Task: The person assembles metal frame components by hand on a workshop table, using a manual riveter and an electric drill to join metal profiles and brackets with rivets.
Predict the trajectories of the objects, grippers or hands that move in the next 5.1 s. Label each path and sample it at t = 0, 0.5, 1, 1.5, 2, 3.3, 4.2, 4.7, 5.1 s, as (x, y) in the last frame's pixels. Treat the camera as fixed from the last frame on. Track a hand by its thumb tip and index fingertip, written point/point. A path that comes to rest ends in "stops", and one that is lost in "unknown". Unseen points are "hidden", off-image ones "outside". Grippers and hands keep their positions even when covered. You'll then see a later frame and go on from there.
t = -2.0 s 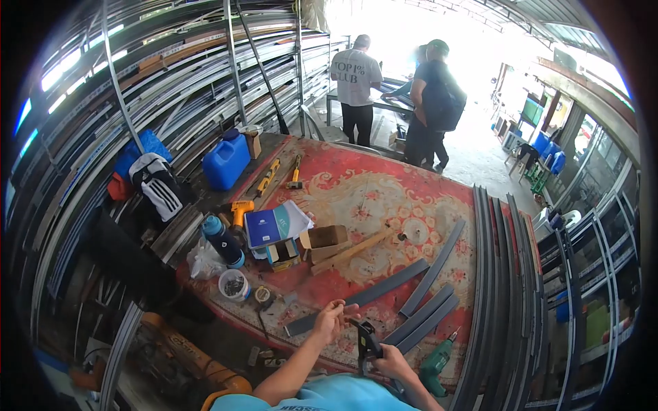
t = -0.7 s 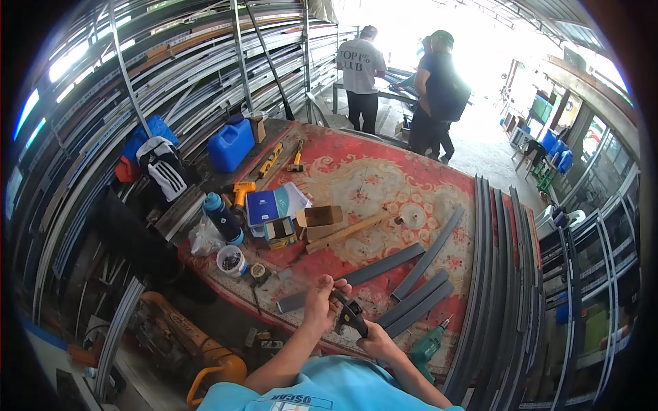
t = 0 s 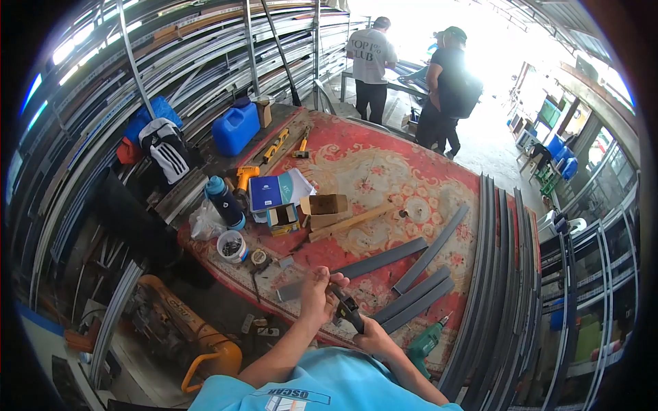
black hand riveter: (349, 310) (347, 309) (346, 312) (346, 315) (342, 314) (346, 313) (295, 301) stops
left hand: (325, 270)/(328, 270) (324, 270)/(326, 270) (321, 272)/(323, 272) (321, 271)/(324, 274) (316, 273)/(322, 274) (309, 310)/(305, 302) (289, 298)/(281, 300) (290, 301)/(283, 299) (287, 306)/(283, 301)
right hand: (354, 339)/(347, 320) (355, 338)/(344, 316) (351, 339)/(340, 310) (352, 340)/(343, 310) (348, 340)/(338, 312) (340, 316)/(344, 317) (288, 300)/(302, 303) (289, 304)/(303, 301) (295, 310)/(308, 306)

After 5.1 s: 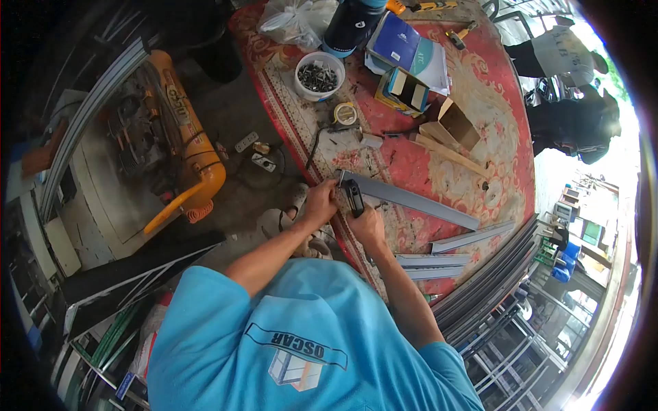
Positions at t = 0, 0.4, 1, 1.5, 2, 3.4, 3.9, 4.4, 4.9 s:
black hand riveter: (355, 200) (361, 213) (361, 228) (368, 235) (359, 223) (364, 339) (352, 349) (354, 343) (340, 345)
gray metal profile: (409, 199) (409, 199) (409, 199) (409, 199) (409, 199) (437, 204) (520, 180) (538, 183) (474, 198)
left hand: (338, 195)/(337, 185) (350, 180)/(358, 192) (342, 174)/(354, 192) (342, 177)/(352, 191) (345, 175)/(357, 192) (390, 208)/(406, 190) (486, 231)/(491, 215) (490, 227)/(501, 209) (456, 217)/(460, 202)
right hand: (348, 211)/(361, 211) (350, 222)/(362, 207) (347, 252)/(350, 241) (370, 265)/(370, 259) (349, 243)/(357, 242) (354, 356)/(356, 343) (342, 356)/(343, 348) (341, 355)/(343, 347) (323, 355)/(324, 350)

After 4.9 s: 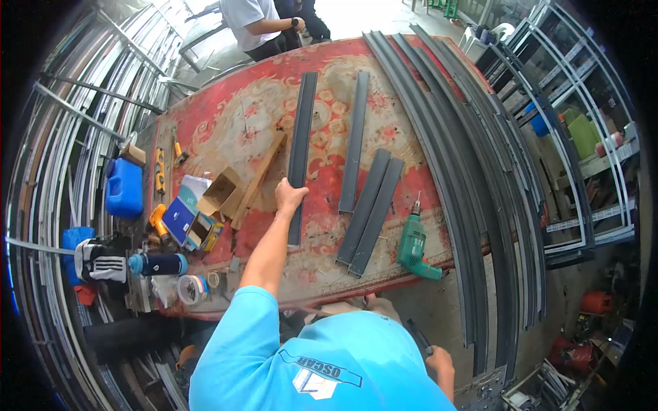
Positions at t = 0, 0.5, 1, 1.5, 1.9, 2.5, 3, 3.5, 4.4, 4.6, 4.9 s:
black hand riveter: (422, 340) (413, 343) (412, 306) (362, 272) (334, 256) (309, 229) (320, 170) (309, 176) stops
gray metal profile: (300, 154) (301, 168) stops
gray metal profile: (355, 141) (355, 141) (340, 163) (324, 213) (322, 219) (322, 219) (322, 219) (322, 219) (326, 216) (324, 217) (312, 242)
small silver metal bracket: hidden hidden hidden (233, 265) (233, 265) (231, 256) (236, 270) (262, 298) (297, 286) (295, 287) (283, 313)
left hand: (305, 189)/(293, 182) (334, 183)/(325, 177) (318, 221)/(316, 217) (291, 280)/(286, 274) (251, 280)/(242, 275) (232, 259)/(227, 250) (231, 273)/(230, 264) (258, 299)/(258, 292) (303, 282)/(296, 285) (301, 284)/(294, 285) (288, 310)/(283, 309)
right hand: (431, 357)/(430, 352) (422, 366)/(422, 355) (424, 333)/(423, 317) (375, 296)/(387, 296) (351, 276)/(362, 285) (320, 242)/(326, 254) (310, 174)/(311, 181) (296, 208)/(301, 201) (347, 268)/(344, 259) (339, 275)/(337, 266) (310, 282)/(302, 274)

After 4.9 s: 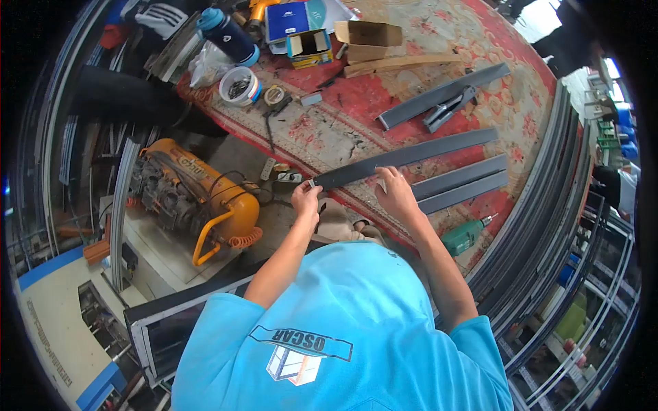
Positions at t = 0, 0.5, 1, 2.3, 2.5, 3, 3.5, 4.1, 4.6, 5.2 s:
gray metal profile: (405, 155) (406, 156) (410, 154) (406, 147) (405, 148) (399, 149) (400, 147) (402, 147) (405, 145) (401, 139)
small silver metal bracket: (311, 184) (316, 186) (324, 177) (322, 167) (323, 167) (323, 166) (325, 166) (327, 166) (327, 166) (319, 151)
green electric drill: (462, 237) (462, 237) (462, 237) (479, 249) (436, 206) (338, 166) (316, 159) (309, 155) (318, 155) (360, 166)
left hand: (321, 185)/(315, 181) (327, 185)/(321, 179) (338, 178)/(330, 173) (334, 165)/(323, 163) (335, 165)/(323, 163) (330, 169)/(320, 162) (333, 169)/(322, 162) (333, 168)/(323, 162) (334, 166)/(323, 162) (325, 151)/(326, 151)
right hand: (378, 186)/(377, 172) (371, 177)/(367, 158) (375, 174)/(372, 152) (466, 262)/(483, 254) (428, 227)/(448, 204) (340, 182)/(347, 151) (313, 174)/(322, 143) (307, 167)/(315, 140) (317, 168)/(324, 135) (359, 186)/(375, 154)

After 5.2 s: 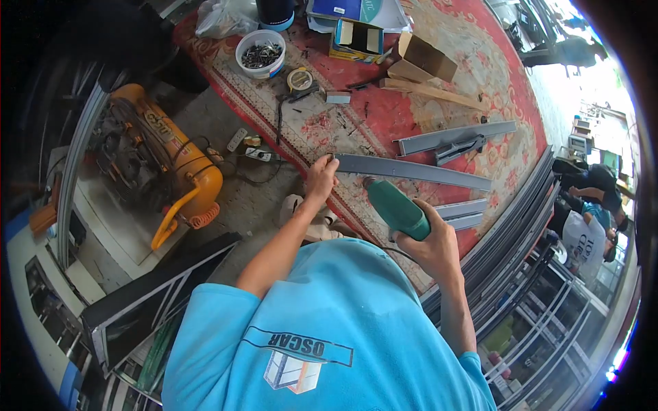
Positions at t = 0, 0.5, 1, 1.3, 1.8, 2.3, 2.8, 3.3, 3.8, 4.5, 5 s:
small silver metal bracket: (333, 159) (334, 163) (334, 161) (335, 161) (335, 160) (336, 161) (336, 160) (337, 160) (334, 159) (360, 188) (361, 187)
green electric drill: (398, 209) (375, 194) (368, 185) (362, 183) (358, 183) (354, 180) (352, 177) (349, 176) (401, 189) (401, 233) (395, 220)
left hand: (341, 162)/(338, 160) (348, 169)/(335, 157) (346, 168)/(332, 154) (342, 168)/(330, 153) (340, 173)/(330, 154) (340, 174)/(331, 154) (340, 172)/(331, 154) (339, 175)/(331, 154) (339, 166)/(333, 156) (360, 195)/(363, 182) (359, 192)/(362, 182)
right hand: (403, 236)/(417, 204) (382, 221)/(395, 185) (377, 209)/(386, 176) (371, 209)/(380, 172) (368, 207)/(377, 171) (365, 202)/(373, 169) (365, 201)/(372, 166) (362, 201)/(368, 163) (409, 219)/(419, 180) (402, 255)/(418, 229) (398, 243)/(412, 217)

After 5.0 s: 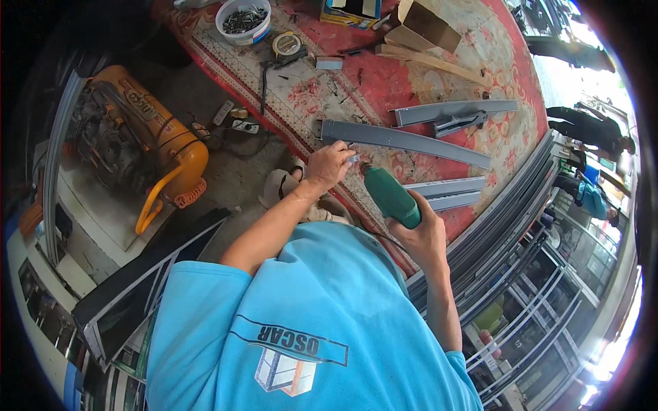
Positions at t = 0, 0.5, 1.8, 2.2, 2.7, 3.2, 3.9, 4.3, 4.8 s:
small silver metal bracket: (354, 159) (353, 159) (351, 159) (352, 158) (356, 167) (358, 170) (357, 176) (359, 173) (355, 164)
green electric drill: (392, 196) (390, 191) (382, 170) (387, 168) (387, 197) (382, 207) (380, 216) (382, 215) (402, 224)
left hand: (351, 164)/(355, 154) (351, 164)/(354, 153) (347, 157)/(347, 156) (349, 156)/(348, 156) (353, 164)/(349, 163) (355, 167)/(350, 167) (348, 170)/(351, 167) (350, 171)/(351, 168) (353, 163)/(348, 162)
right hand: (394, 222)/(410, 193) (394, 217)/(408, 188) (392, 193)/(399, 159) (390, 193)/(402, 162) (388, 223)/(406, 192) (381, 234)/(405, 203) (379, 245)/(404, 209) (380, 241)/(406, 210) (399, 250)/(424, 221)

